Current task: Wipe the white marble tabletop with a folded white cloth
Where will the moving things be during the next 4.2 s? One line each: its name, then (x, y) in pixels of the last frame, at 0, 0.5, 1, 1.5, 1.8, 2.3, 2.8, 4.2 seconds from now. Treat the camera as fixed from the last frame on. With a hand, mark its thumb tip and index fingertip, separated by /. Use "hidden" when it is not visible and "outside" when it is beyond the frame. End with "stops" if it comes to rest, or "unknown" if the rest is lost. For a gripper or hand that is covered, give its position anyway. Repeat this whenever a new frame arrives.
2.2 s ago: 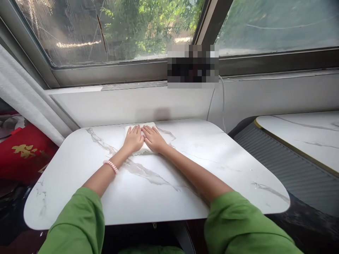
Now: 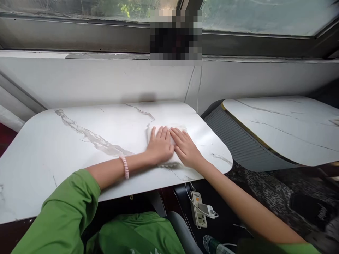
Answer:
folded white cloth: (168, 146) (157, 113) (185, 145) (200, 144) (182, 118) (178, 110) (196, 156) (157, 147)
left hand: (171, 142)/(169, 130) (157, 110)/(158, 103) (193, 144)/(187, 130) (207, 143)/(201, 128) (186, 116)/(183, 107) (181, 108)/(179, 101) (202, 156)/(196, 139) (163, 147)/(160, 133)
right hand: (174, 144)/(168, 129) (162, 112)/(157, 104) (195, 144)/(187, 129) (207, 142)/(199, 127) (189, 116)/(182, 107) (184, 109)/(179, 102) (203, 154)/(198, 138) (164, 148)/(158, 131)

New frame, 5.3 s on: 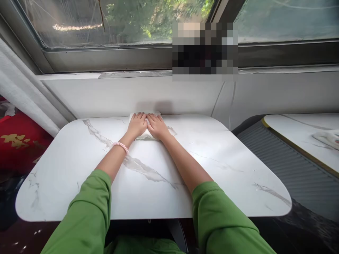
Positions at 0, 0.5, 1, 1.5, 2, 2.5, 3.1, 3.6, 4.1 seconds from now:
folded white cloth: (146, 126) (144, 151) (139, 182) (125, 129) (127, 132) (119, 184) (102, 141) (105, 133) (80, 188)
left hand: (145, 120)/(147, 116) (145, 145)/(146, 136) (139, 177)/(139, 159) (122, 123)/(126, 119) (123, 129)/(125, 123) (117, 182)/(119, 164) (98, 139)/(102, 129) (101, 131)/(104, 124) (79, 185)/(83, 167)
right hand: (148, 123)/(147, 116) (149, 148)/(146, 137) (141, 178)/(136, 160) (126, 126)/(125, 118) (127, 130)/(126, 122) (120, 184)/(118, 163) (102, 139)/(102, 129) (103, 132)/(105, 124) (79, 188)/(82, 168)

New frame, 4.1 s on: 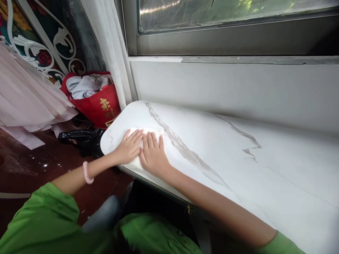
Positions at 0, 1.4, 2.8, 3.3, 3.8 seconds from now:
folded white cloth: (140, 150) (141, 113) (133, 137) (136, 138) (136, 138)
left hand: (140, 148)/(145, 136) (139, 109)/(143, 104) (132, 135)/(136, 126) stops
right hand: (141, 150)/(144, 136) (139, 112)/(143, 104) unknown

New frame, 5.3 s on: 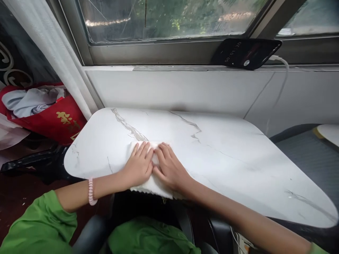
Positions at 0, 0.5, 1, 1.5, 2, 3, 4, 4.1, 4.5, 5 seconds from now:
folded white cloth: (153, 169) (156, 120) (159, 130) (175, 170) (178, 171) (176, 170) (197, 156) (203, 165) (210, 169) (204, 121)
left hand: (151, 162)/(153, 149) (156, 116)/(158, 110) (160, 125)/(161, 117) (180, 168)/(179, 152) (182, 171)/(181, 154) (180, 168)/(180, 153) (204, 151)/(201, 139) (211, 164)/(207, 148) (220, 172)/(218, 154) (208, 116)/(208, 110)
right hand: (155, 165)/(153, 154) (160, 116)/(158, 111) (163, 127)/(162, 118) (181, 170)/(179, 152) (185, 171)/(182, 154) (184, 169)/(182, 152) (206, 153)/(202, 136) (212, 164)/(209, 145) (222, 170)/(217, 150) (212, 118)/(207, 110)

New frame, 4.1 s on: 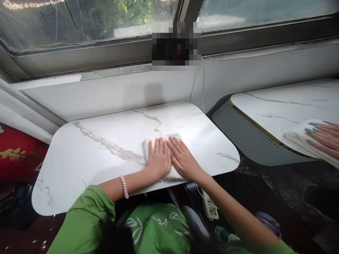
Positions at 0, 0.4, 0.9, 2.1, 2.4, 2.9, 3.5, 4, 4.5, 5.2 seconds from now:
folded white cloth: (165, 157) (170, 158) (162, 115) (194, 137) (186, 113) (187, 116) (208, 160) (170, 128) (160, 117) (155, 175)
left hand: (170, 154)/(165, 141) (177, 159)/(174, 144) (163, 111)/(163, 105) (200, 135)/(199, 122) (191, 110)/(189, 102) (192, 113)/(189, 105) (221, 164)/(215, 147) (171, 124)/(173, 118) (161, 114)/(162, 108) (156, 175)/(157, 160)
right hand: (171, 154)/(165, 140) (178, 156)/(172, 141) (166, 111)/(162, 105) (201, 132)/(193, 119) (191, 108)/(185, 100) (193, 112)/(187, 105) (219, 156)/(208, 142) (173, 121)/(168, 115) (164, 112)/(159, 107) (158, 170)/(153, 155)

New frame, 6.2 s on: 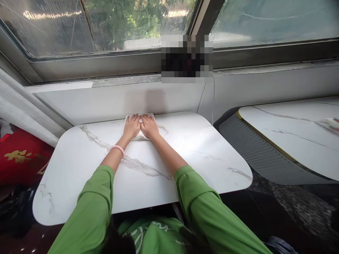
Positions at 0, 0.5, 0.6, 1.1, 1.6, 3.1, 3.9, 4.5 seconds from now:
folded white cloth: (140, 127) (137, 148) (136, 160) (131, 189) (123, 182) (104, 160) (89, 165) (81, 139)
left hand: (138, 121)/(141, 116) (138, 143)/(138, 135) (136, 155)/(137, 145) (129, 184)/(131, 168) (120, 176)/(122, 161) (101, 156)/(104, 147) (86, 163)/(91, 151) (80, 136)/(86, 129)
right hand: (142, 122)/(141, 116) (140, 143)/(139, 134) (140, 156)/(137, 144) (132, 183)/(128, 167) (124, 174)/(121, 159) (105, 156)/(102, 148) (87, 166)/(79, 154) (80, 139)/(77, 129)

